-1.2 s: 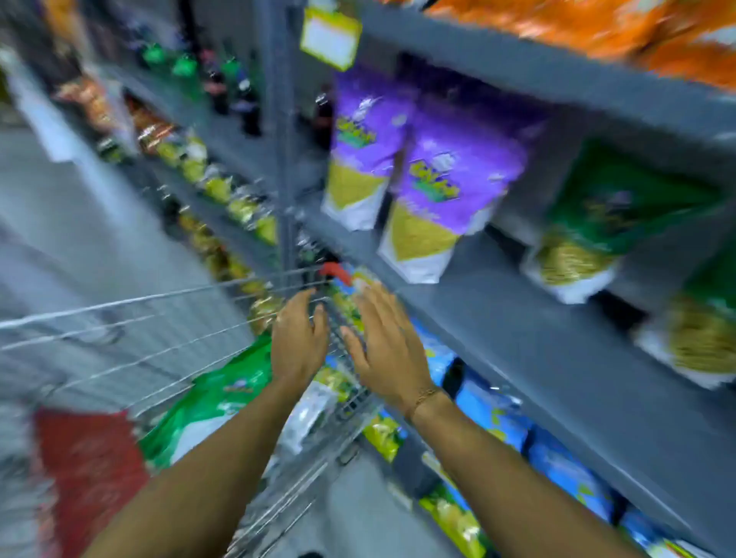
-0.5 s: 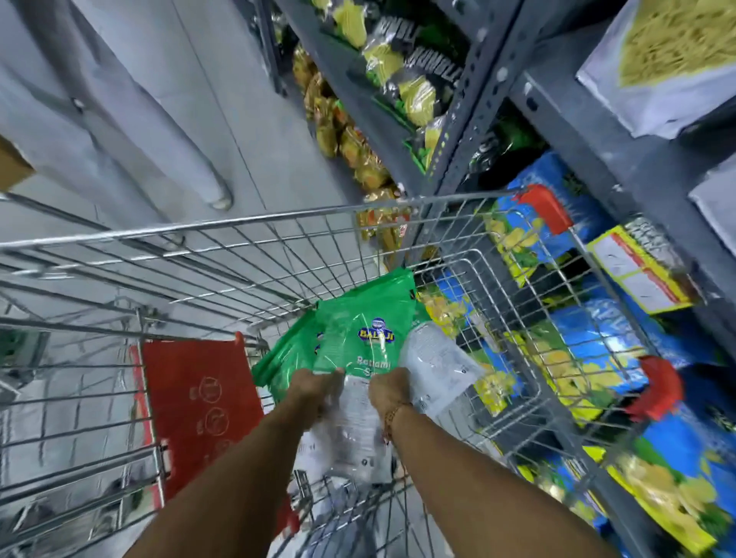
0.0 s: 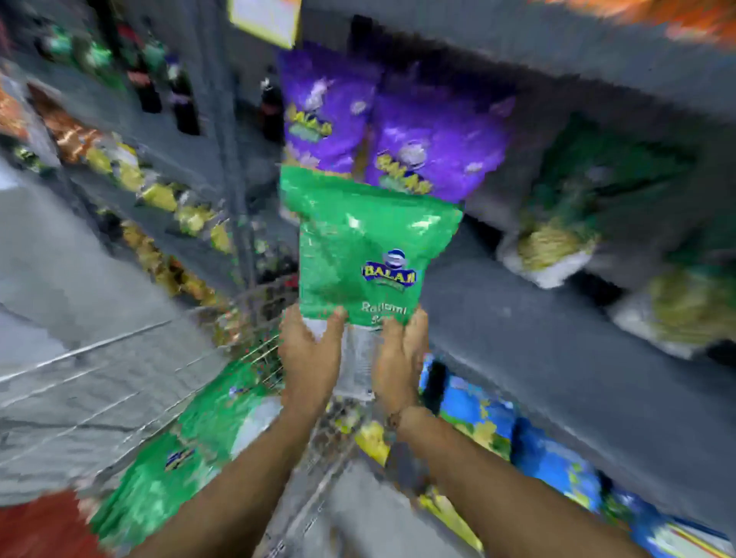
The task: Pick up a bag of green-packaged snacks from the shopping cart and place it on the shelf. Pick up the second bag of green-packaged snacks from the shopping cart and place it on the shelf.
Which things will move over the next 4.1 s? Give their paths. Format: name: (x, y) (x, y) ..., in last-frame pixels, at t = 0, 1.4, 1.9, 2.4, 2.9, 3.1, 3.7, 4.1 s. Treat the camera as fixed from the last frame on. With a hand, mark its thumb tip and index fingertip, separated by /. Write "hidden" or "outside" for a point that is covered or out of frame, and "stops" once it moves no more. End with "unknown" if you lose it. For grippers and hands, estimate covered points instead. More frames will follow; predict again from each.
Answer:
green Balaji snack bag: (362, 276) (565, 260) stops
green Balaji snack bag: (236, 408) (236, 408) (238, 406) (251, 393) (418, 322) outside outside outside
left hand: (342, 307)/(327, 303) (466, 283)/(473, 287) (228, 423)/(236, 431) (243, 416)/(249, 428) (399, 361)/(391, 337) (634, 392)/(613, 374) (653, 329)/(646, 343) (700, 336)/(705, 361)
right hand: (389, 318)/(390, 303) (565, 327)/(538, 342) (259, 389)/(263, 393) (269, 392)/(278, 386) (464, 357)/(468, 333) outside outside outside

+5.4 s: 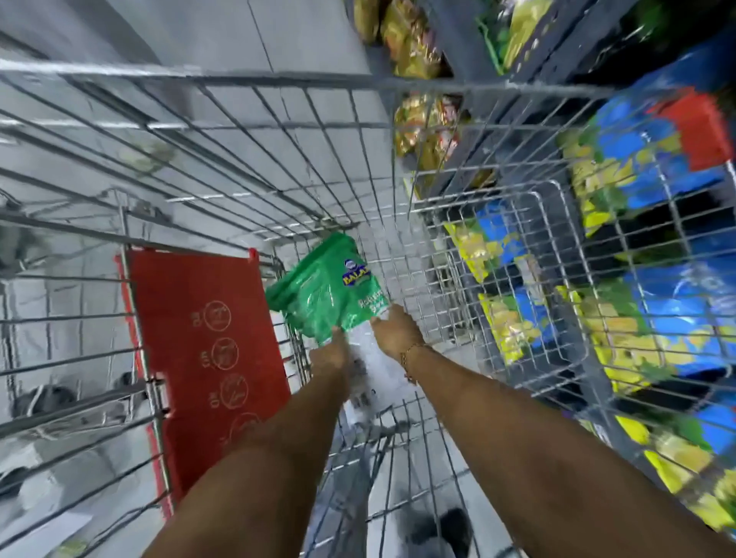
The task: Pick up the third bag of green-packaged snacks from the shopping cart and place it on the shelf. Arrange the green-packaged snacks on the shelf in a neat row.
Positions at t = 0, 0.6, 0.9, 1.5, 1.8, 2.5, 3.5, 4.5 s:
green Balaji snack bag: (347, 322) outside hidden hidden hidden hidden hidden hidden
left hand: (336, 328)/(344, 350) outside unknown
right hand: (372, 318)/(385, 316) outside unknown

